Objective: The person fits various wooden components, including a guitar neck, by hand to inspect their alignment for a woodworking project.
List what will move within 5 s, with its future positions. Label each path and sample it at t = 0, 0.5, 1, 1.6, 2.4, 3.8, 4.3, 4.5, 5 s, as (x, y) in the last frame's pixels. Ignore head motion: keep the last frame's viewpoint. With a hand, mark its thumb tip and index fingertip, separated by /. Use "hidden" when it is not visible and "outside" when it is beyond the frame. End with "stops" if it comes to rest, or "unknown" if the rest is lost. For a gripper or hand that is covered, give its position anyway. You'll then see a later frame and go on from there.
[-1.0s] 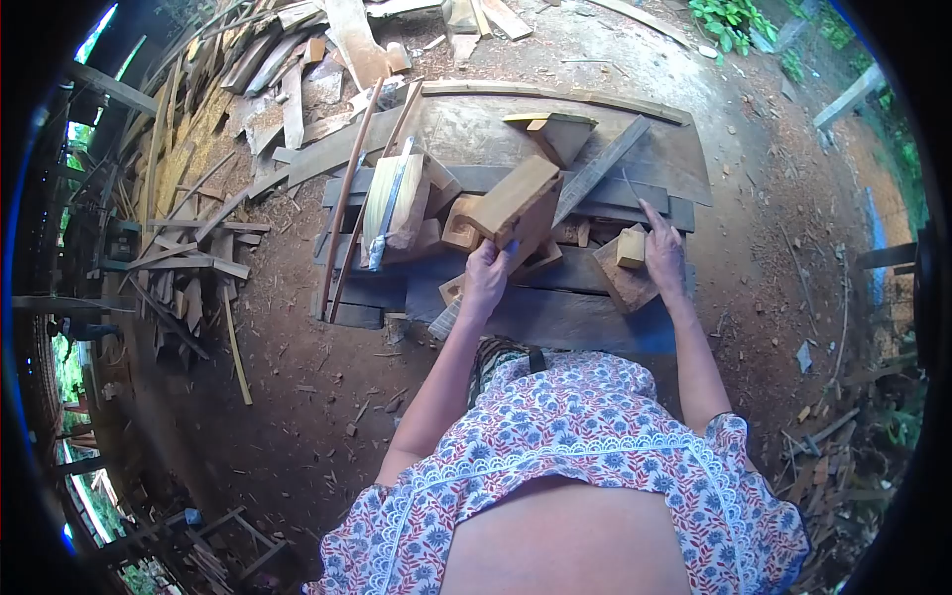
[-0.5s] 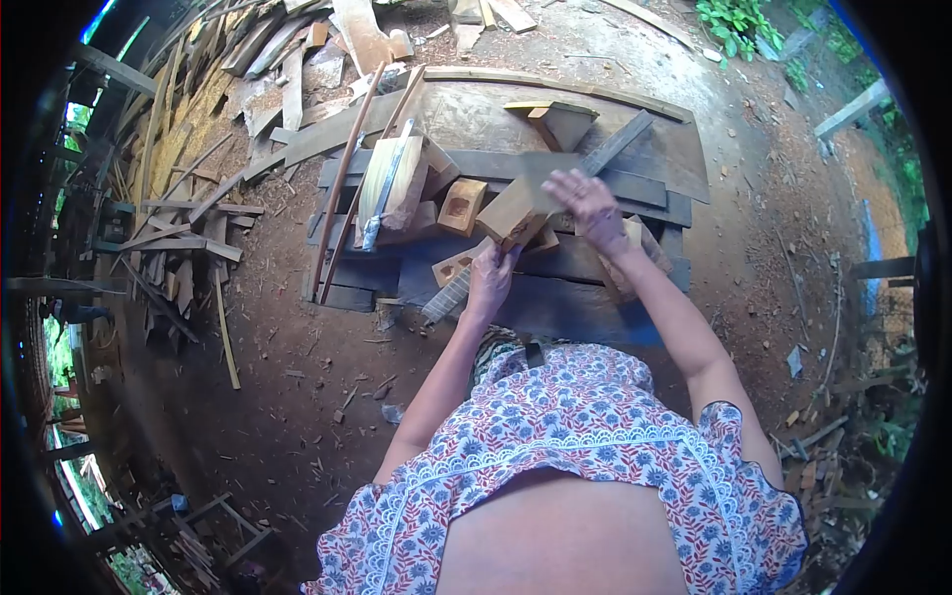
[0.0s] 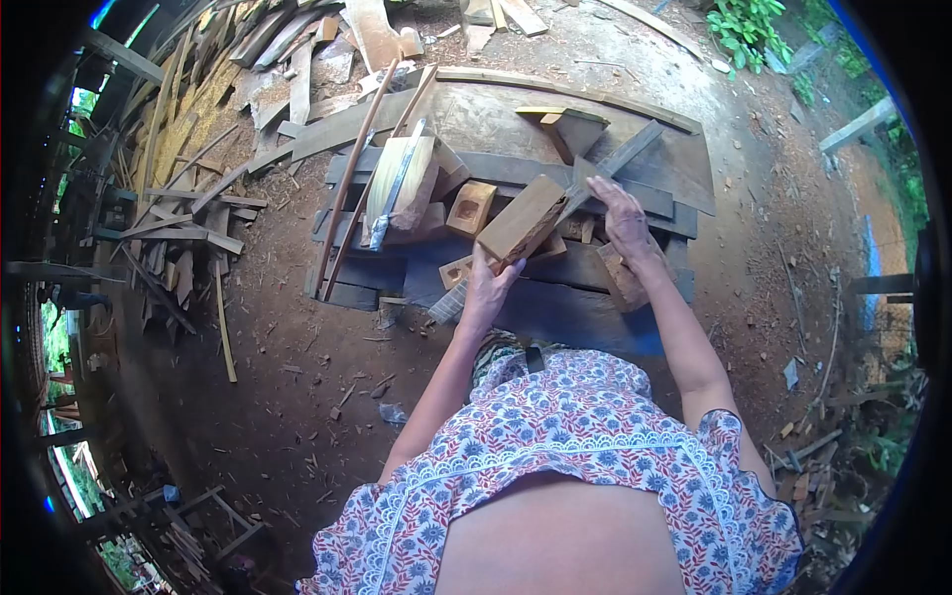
angled wooden block assembly: (524, 220) (526, 217) (531, 221) (532, 239) (552, 242) (519, 250) (518, 247) (519, 247) (513, 242)
thin gray-green sanding sheet: (582, 187) (570, 224) (560, 199) (612, 189) (597, 203) (615, 205) (558, 245) (583, 235) (573, 251)
left hand: (520, 261)/(496, 238) (529, 245)/(498, 190) (536, 252)/(505, 200) (519, 252)/(479, 219) (502, 251)/(529, 255) (492, 252)/(508, 249) (514, 247)/(497, 248) (511, 246)/(495, 251) (502, 241)/(492, 248)
right hand: (609, 205)/(583, 182) (577, 246)/(568, 212) (595, 228)/(568, 204) (635, 228)/(628, 192) (624, 240)/(609, 206) (636, 242)/(615, 211) (590, 266)/(562, 250) (604, 258)/(578, 242) (593, 276)/(572, 260)

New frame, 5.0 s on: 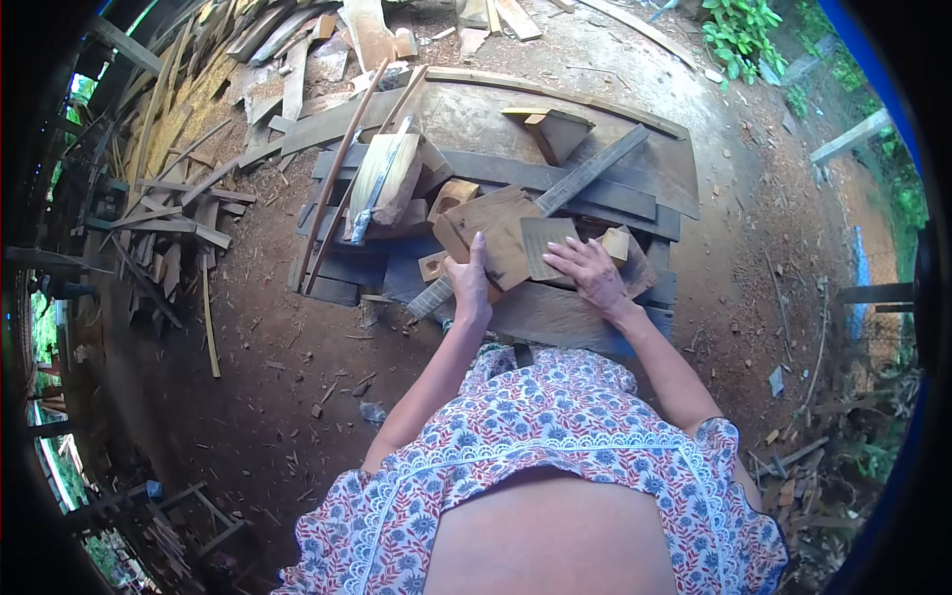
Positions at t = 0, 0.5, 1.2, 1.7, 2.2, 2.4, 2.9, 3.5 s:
angled wooden block assembly: (488, 235) (478, 235) (485, 170) stops
thin gray-green sanding sheet: (549, 247) (556, 245) (667, 276) (659, 269) (643, 259) (636, 255) (646, 253) (560, 190)
left hand: (478, 234)/(469, 243) (460, 234)/(459, 236) (475, 162)/(471, 181) (439, 244)/(421, 238) (431, 293)/(421, 290) (427, 296)/(422, 296) (421, 294)/(425, 295) (382, 262)/(366, 236)
right hand: (570, 272)/(548, 256) (582, 264)/(555, 253) (681, 317)/(675, 286) (675, 307)/(669, 277) unknown

